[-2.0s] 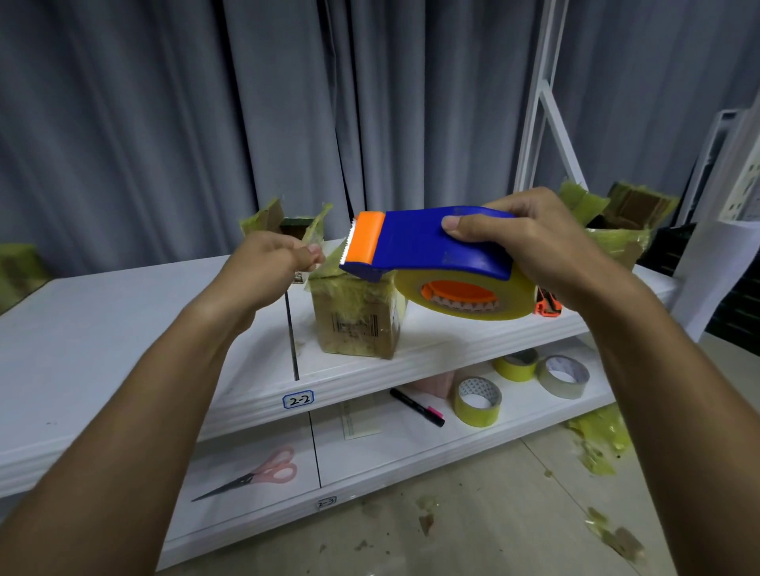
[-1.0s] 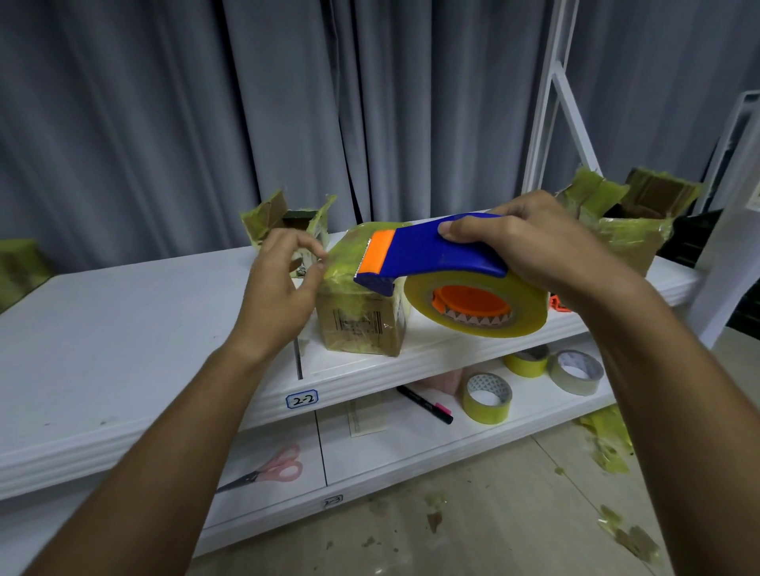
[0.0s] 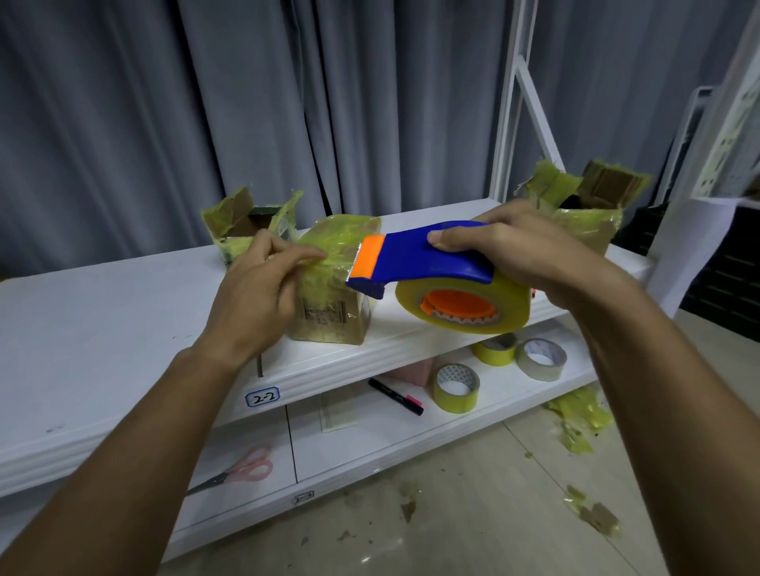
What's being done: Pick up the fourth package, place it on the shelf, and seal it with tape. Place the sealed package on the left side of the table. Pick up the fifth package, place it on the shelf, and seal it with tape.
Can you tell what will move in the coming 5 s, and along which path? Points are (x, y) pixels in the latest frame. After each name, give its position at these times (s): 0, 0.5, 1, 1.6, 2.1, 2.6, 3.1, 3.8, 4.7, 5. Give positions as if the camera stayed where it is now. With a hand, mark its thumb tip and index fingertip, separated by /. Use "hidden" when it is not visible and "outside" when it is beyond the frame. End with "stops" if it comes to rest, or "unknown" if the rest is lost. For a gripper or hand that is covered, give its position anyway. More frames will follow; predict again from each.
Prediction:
blue and orange tape dispenser: (444, 273) (441, 295) (469, 279) (445, 268) (434, 286) (451, 239) (219, 233) outside outside (67, 262)
brown cardboard box with yellow tape: (335, 283) (340, 280) (344, 275) (346, 281) (343, 278) (338, 274) (146, 260) outside outside outside
left hand: (292, 272)/(319, 253) (348, 273)/(353, 258) (352, 271)/(356, 263) (352, 266)/(356, 264) (370, 262)/(356, 263) (371, 272)/(361, 241) (160, 238)/(153, 205) outside outside outside
right hand: (425, 230)/(448, 262) (424, 248)/(450, 283) (416, 249)/(460, 256) (407, 238)/(423, 225) (408, 263)/(439, 251) (427, 216)/(471, 211) (180, 210)/(231, 197) outside outside (25, 243)/(82, 237)

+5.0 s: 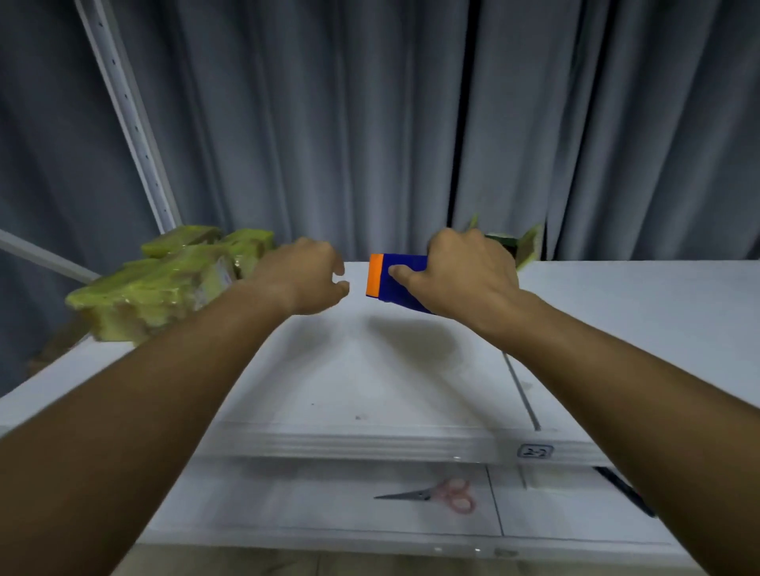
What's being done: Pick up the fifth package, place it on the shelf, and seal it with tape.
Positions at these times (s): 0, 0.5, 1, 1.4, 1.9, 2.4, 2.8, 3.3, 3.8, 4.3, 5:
blue and orange tape dispenser: (418, 283) (606, 290) (619, 301) (673, 323) outside outside outside outside (753, 328) (688, 318) (671, 314)
green printed carton: (508, 247) (508, 247) (504, 272) (547, 305) (594, 336) (592, 329) (597, 332) (627, 360) (648, 397) stops
left hand: (348, 279)/(340, 264) (502, 285)/(496, 277) (509, 287)/(515, 275) (566, 309)/(563, 309) (636, 345)/(603, 311) (626, 326)/(571, 279) (594, 330)/(585, 321) (595, 351)/(593, 332) (571, 367)/(584, 348) (575, 369)/(564, 342) (570, 366)/(551, 333)
right hand: (395, 262)/(434, 263) (583, 270)/(624, 274) (601, 281)/(645, 284) (652, 297)/(703, 304) (747, 333)/outside (758, 332)/outside outside outside (706, 258)/(732, 273) (631, 263)/(653, 271) (608, 266)/(630, 278)

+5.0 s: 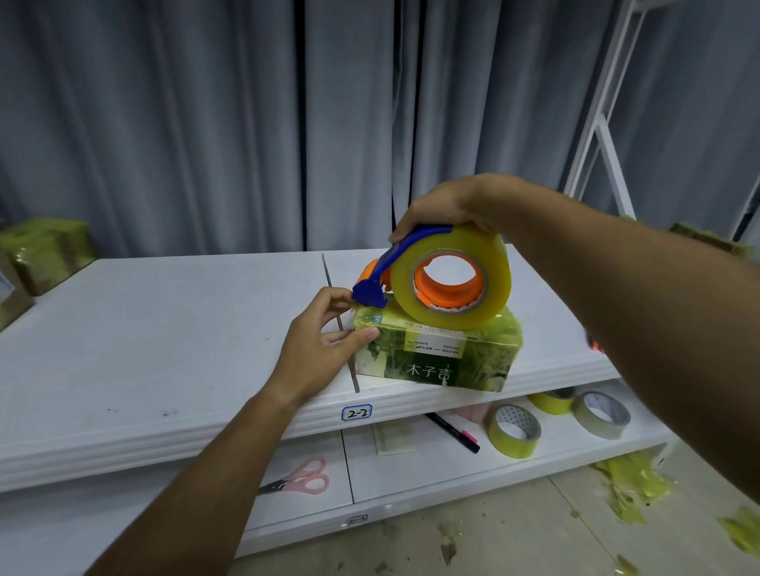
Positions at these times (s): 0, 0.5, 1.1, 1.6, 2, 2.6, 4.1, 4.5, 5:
blue and orange tape dispenser: (439, 273) (442, 273) (516, 274) (503, 283) (509, 281) (588, 301) (631, 335) (614, 327) (591, 322)
green printed carton: (436, 346) (436, 345) (436, 342) (443, 345) (442, 345) (441, 342) (434, 326) (434, 328) (425, 325)
left hand: (372, 328)/(358, 301) (372, 325)/(369, 310) (373, 323)/(377, 297) (400, 331)/(404, 295) (437, 349)/(409, 309) (422, 333)/(405, 305) (503, 349)/(490, 300) (509, 343)/(491, 299) (514, 335)/(483, 325)
right hand: (392, 235)/(410, 245) (395, 235)/(414, 248) (477, 235)/(495, 245) (451, 247)/(475, 248) (454, 245)/(479, 246) (542, 261)/(562, 270) (598, 291)/(614, 306) (554, 295)/(588, 297) (532, 291)/(567, 290)

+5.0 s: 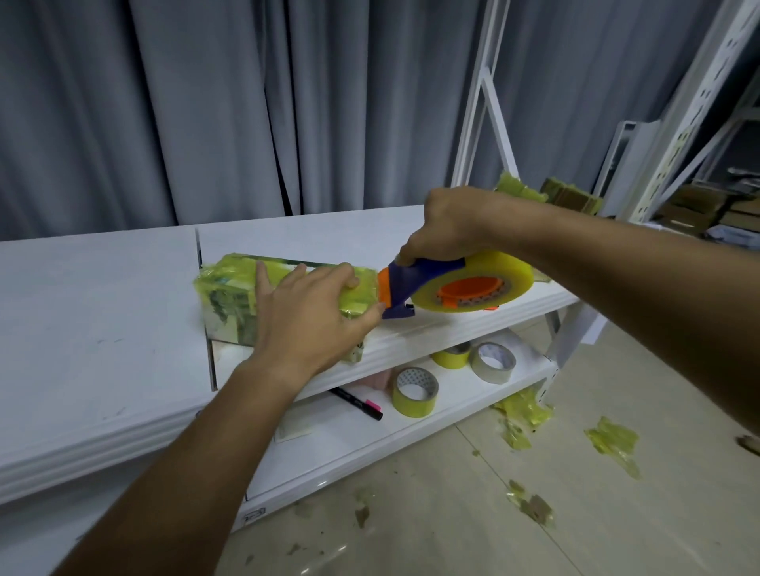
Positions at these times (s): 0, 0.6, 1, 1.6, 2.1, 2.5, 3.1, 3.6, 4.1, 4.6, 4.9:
blue and orange tape dispenser: (456, 283) (430, 253) (365, 233) (344, 237) (389, 267) (384, 276) (383, 278) (400, 278) (404, 284) (399, 282) (419, 284)
green printed carton: (285, 304) (266, 292) (260, 299) (260, 299) (260, 299) (260, 299) (265, 288) stops
left hand: (383, 304)/(357, 296) (279, 320)/(293, 292) (262, 265)/(287, 262) (238, 274)/(261, 276) (229, 300)/(228, 324) (237, 302)/(213, 297) (269, 310)/(271, 290) (253, 304)/(263, 294) (251, 305)/(259, 300) (295, 299)/(302, 279) (293, 298)/(302, 283)
right hand: (399, 255)/(433, 252) (370, 205)/(415, 221) (312, 175)/(354, 204) (298, 185)/(339, 215) (348, 228)/(386, 253) (343, 235)/(375, 255) (348, 235)/(380, 255) (371, 238)/(398, 266) (372, 246)/(397, 271) (370, 245)/(400, 271) (379, 255)/(414, 274)

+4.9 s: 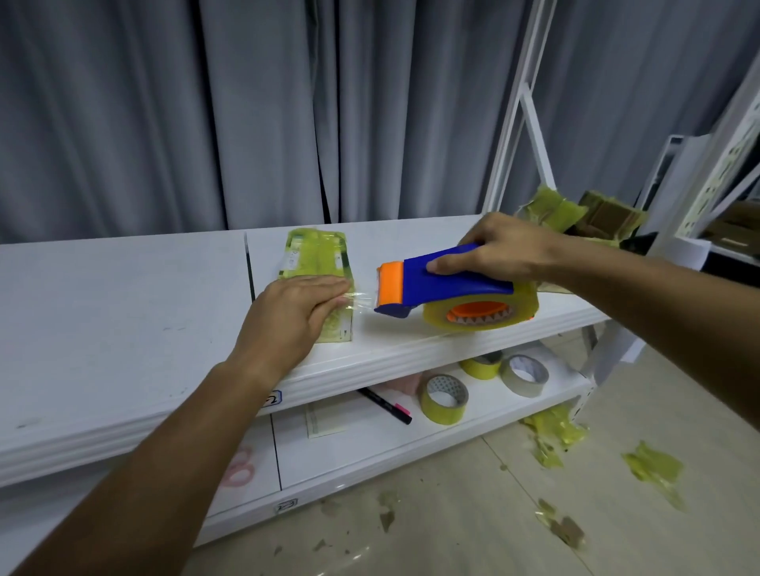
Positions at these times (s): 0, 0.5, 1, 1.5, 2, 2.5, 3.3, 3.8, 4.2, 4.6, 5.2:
blue and orange tape dispenser: (458, 289) (479, 234) (402, 276) (425, 267) (438, 262) (445, 254) (368, 268) (357, 267) (394, 282) (408, 284) (406, 286)
green printed carton: (317, 285) (308, 288) (306, 291) (306, 303) (278, 298) (263, 301) (282, 308) (282, 308) (282, 308) (282, 308) (285, 302)
left hand: (339, 298)/(347, 284) (327, 298)/(338, 294) (340, 295)/(324, 299) (263, 312)/(297, 279) (275, 311)/(310, 293) (349, 312)/(334, 290) (284, 274)/(297, 280) (272, 281)/(284, 289) (230, 285)/(238, 295) (245, 297)/(245, 304) (285, 316)/(289, 300)
right hand: (422, 259)/(453, 279) (415, 257)/(419, 246) (377, 255)/(407, 249) (397, 245)/(439, 245) (398, 227)/(434, 247) (405, 216)/(440, 239) (332, 223)/(368, 255) (325, 222)/(355, 248) (368, 240)/(396, 271) (375, 243)/(403, 270) (374, 245)/(400, 269)

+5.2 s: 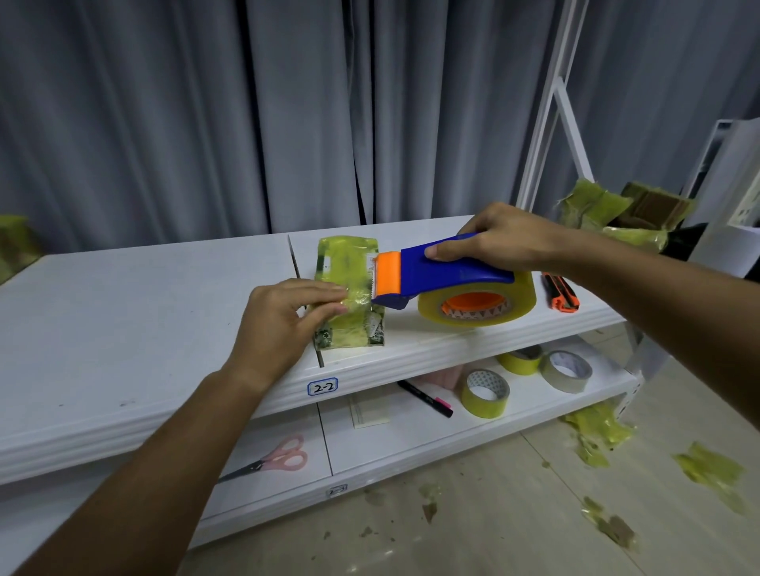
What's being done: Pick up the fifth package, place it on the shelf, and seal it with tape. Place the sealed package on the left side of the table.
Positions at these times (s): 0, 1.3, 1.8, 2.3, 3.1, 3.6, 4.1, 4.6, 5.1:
blue and orange tape dispenser: (456, 278) (467, 281) (445, 274) (456, 277) (473, 278) (426, 279) (372, 239) (102, 241) (44, 272)
green printed carton: (348, 293) (359, 287) (348, 286) (349, 283) (326, 293) (323, 288) (264, 245) outside outside
left hand: (344, 308)/(345, 293) (375, 294)/(382, 285) (366, 290)/(375, 288) (369, 288)/(376, 285) (349, 289)/(357, 297) (361, 294)/(343, 267) (292, 263)/(257, 224) outside outside
right hand: (426, 240)/(449, 262) (417, 255)/(449, 240) (406, 239)/(424, 214) (421, 252)/(444, 229) (456, 260)/(485, 260) (392, 258)/(430, 246) (337, 213)/(382, 209) (67, 211)/(134, 221) (7, 249)/(70, 251)

